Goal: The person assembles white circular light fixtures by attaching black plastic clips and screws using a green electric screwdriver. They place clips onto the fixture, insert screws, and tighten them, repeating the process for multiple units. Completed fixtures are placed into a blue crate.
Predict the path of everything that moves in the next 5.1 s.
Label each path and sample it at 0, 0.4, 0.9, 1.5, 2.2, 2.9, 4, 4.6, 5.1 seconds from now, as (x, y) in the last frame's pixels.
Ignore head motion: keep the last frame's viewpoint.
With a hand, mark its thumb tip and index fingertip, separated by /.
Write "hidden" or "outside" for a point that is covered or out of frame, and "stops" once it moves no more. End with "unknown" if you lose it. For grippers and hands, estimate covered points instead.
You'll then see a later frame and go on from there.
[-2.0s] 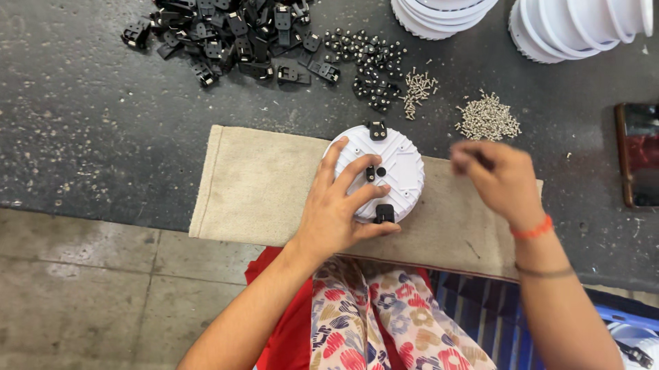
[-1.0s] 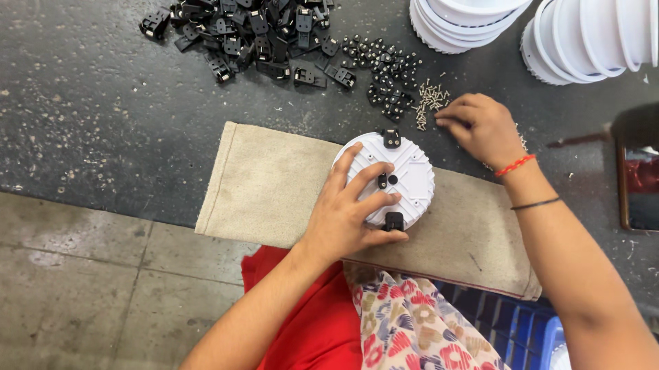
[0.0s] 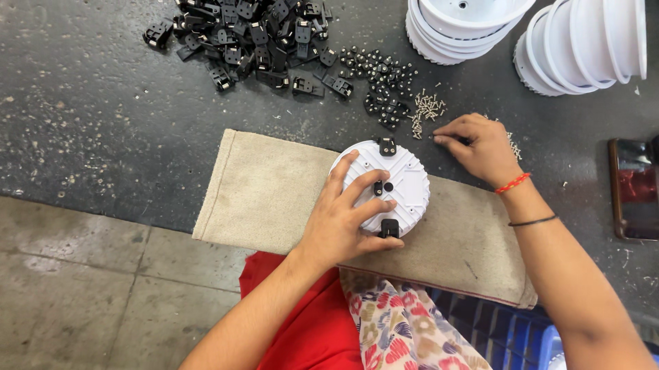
green electric screwdriver: (614, 132) (614, 132) (614, 132) (614, 132) (614, 132) (614, 132) outside outside (583, 228)
small silver screw: (433, 138) (437, 144) (397, 224) (399, 226) hidden hidden hidden hidden hidden
small silver screw: hidden hidden hidden hidden (417, 135) (400, 226) hidden hidden hidden
left hand: (397, 243)/(388, 209) (397, 243)/(389, 208) (397, 242)/(392, 207) (400, 241)/(393, 206) (398, 243)/(389, 208) (401, 242)/(391, 208) (391, 237)/(382, 203) (384, 235)/(376, 201) (402, 237)/(391, 203)
right hand: (440, 140)/(438, 134) (439, 148)/(440, 143) (405, 230)/(403, 219) (423, 236)/(408, 222) (427, 139)/(423, 132) (419, 225)/(414, 213) outside outside (591, 209)/(632, 188)

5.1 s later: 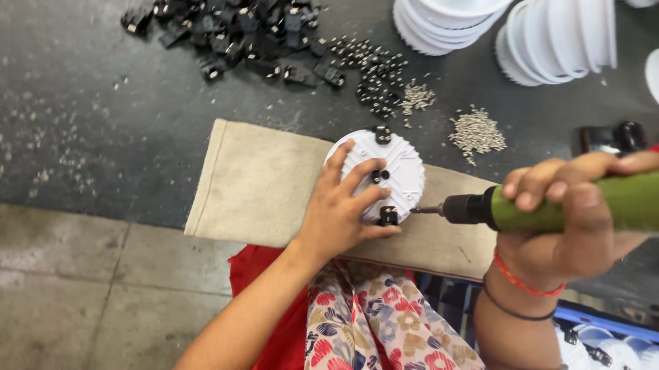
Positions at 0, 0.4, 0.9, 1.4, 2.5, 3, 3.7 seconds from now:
white round light fixture housing: (375, 178) (356, 177) (352, 179) (350, 181) (348, 186) (346, 184) (433, 200)
green electric screwdriver: (577, 203) (555, 208) (554, 214) (550, 207) (543, 209) (541, 198) (625, 182)
left hand: (394, 227)/(384, 194) (401, 230)/(389, 195) (403, 230)/(391, 195) (403, 229)/(391, 195) (405, 226)/(391, 192) (405, 226)/(393, 193) (377, 213)/(361, 158)
right hand: (578, 188)/(612, 167) (542, 193)/(582, 176) (519, 194)/(561, 185) (501, 192)/(554, 172) (490, 189)/(546, 170) (478, 181)/(527, 166) (598, 223)/(569, 169)

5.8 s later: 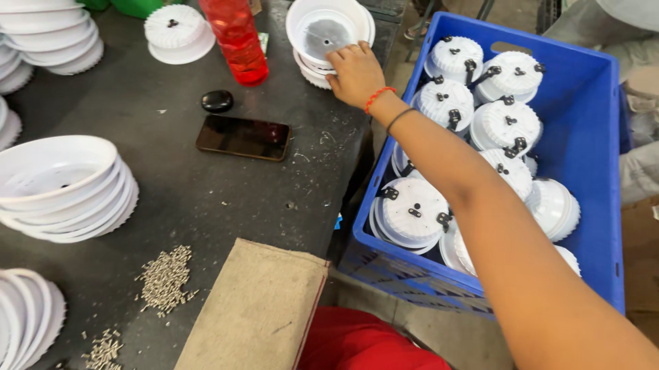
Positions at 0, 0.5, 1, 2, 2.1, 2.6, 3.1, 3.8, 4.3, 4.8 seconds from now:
white round light fixture housing: (327, 29) (287, 64) (287, 64) (287, 64) (287, 64) hidden hidden hidden hidden hidden
green electric screwdriver: hidden (203, 98) (203, 98) (203, 98) (203, 98) (203, 98) (239, 119) (275, 141) (293, 148) (284, 152)
right hand: (321, 72)/(321, 51) (288, 215)/(271, 207) (269, 271)/(262, 264) outside outside outside unknown

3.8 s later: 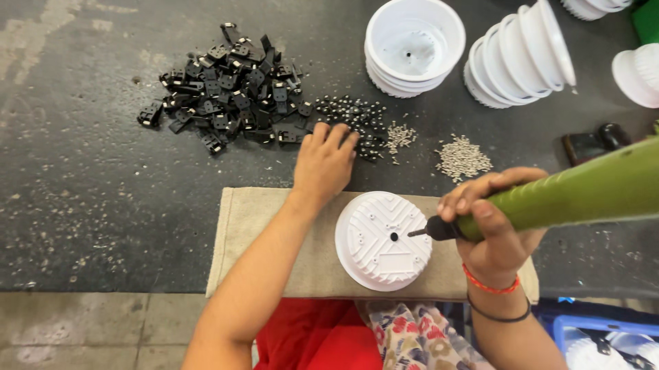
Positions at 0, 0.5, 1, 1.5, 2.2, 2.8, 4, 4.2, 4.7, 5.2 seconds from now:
green electric screwdriver: (566, 195) (560, 214) (552, 207) (535, 180) (546, 166) (542, 166) (530, 166) (529, 163) (531, 173) (526, 170)
small black cable clamp with screws: hidden hidden (335, 152) (332, 134) (384, 223) (389, 219) (391, 220) stops
left hand: (353, 153)/(353, 134) (353, 166)/(350, 158) (344, 155)/(340, 147) (340, 133)/(339, 124) (383, 226)/(385, 218) (389, 215)/(382, 212) (379, 229)/(384, 225) stops
right hand: (481, 201)/(501, 183) (456, 205)/(478, 193) (463, 200)/(485, 189) (421, 197)/(448, 182) (464, 190)/(485, 181) (469, 183)/(488, 177) (457, 178)/(475, 172) (451, 180)/(472, 173) (457, 181)/(478, 174) (443, 186)/(468, 174)

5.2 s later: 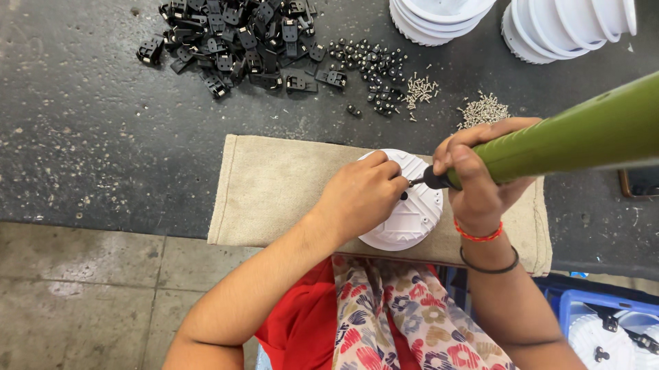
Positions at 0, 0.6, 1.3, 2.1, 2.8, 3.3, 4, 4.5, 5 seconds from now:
green electric screwdriver: (556, 140) (551, 132) (561, 142) (554, 125) (552, 146) (546, 143) (582, 149) outside outside
left hand: (394, 193)/(395, 191) (395, 197)/(402, 191) (403, 193)/(404, 181) (404, 194)/(404, 182) (410, 224)/(387, 158) (409, 221)/(390, 158) (412, 233)/(388, 163) (404, 190)/(403, 170) (399, 190)/(397, 172)
right hand: (462, 146)/(493, 134) (473, 147)/(500, 129) (505, 139)/(539, 117) (475, 135)/(509, 116) (491, 138)/(530, 121) (482, 138)/(521, 120) (571, 158)/(605, 121) outside outside

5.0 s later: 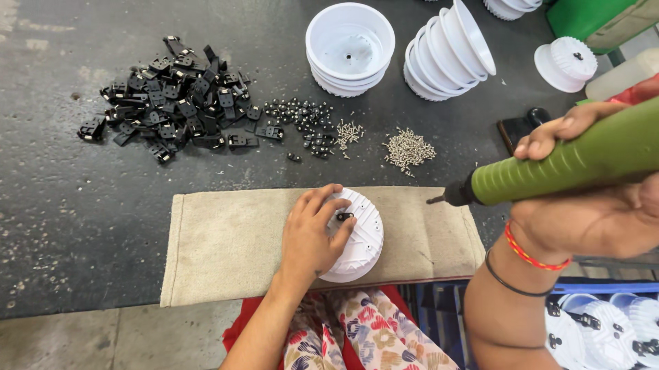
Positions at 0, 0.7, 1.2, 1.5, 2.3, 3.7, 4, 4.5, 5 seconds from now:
green electric screwdriver: (571, 161) (498, 163) (476, 162) (473, 165) (466, 137) (463, 161) (467, 155) (480, 162) (467, 177)
small black cable clamp with screws: (344, 216) (350, 216) (353, 215) (354, 215) (353, 214) (352, 215) (352, 212) (329, 190) (307, 183)
left hand: (351, 222)/(346, 206) (349, 225)/(347, 211) (352, 222)/(349, 212) (352, 221)/(349, 212) (352, 221)/(350, 210) (360, 229)/(345, 199) (359, 228)/(349, 208) (336, 196)/(330, 185) (314, 187)/(306, 177)
right hand: (618, 170)/(604, 118) (479, 164)/(504, 130) (459, 152)/(489, 125) (460, 156)/(487, 128) (431, 146)/(452, 113) (428, 173)/(451, 135) (450, 161)/(468, 127) (456, 163)/(481, 129) (431, 175)/(459, 147)

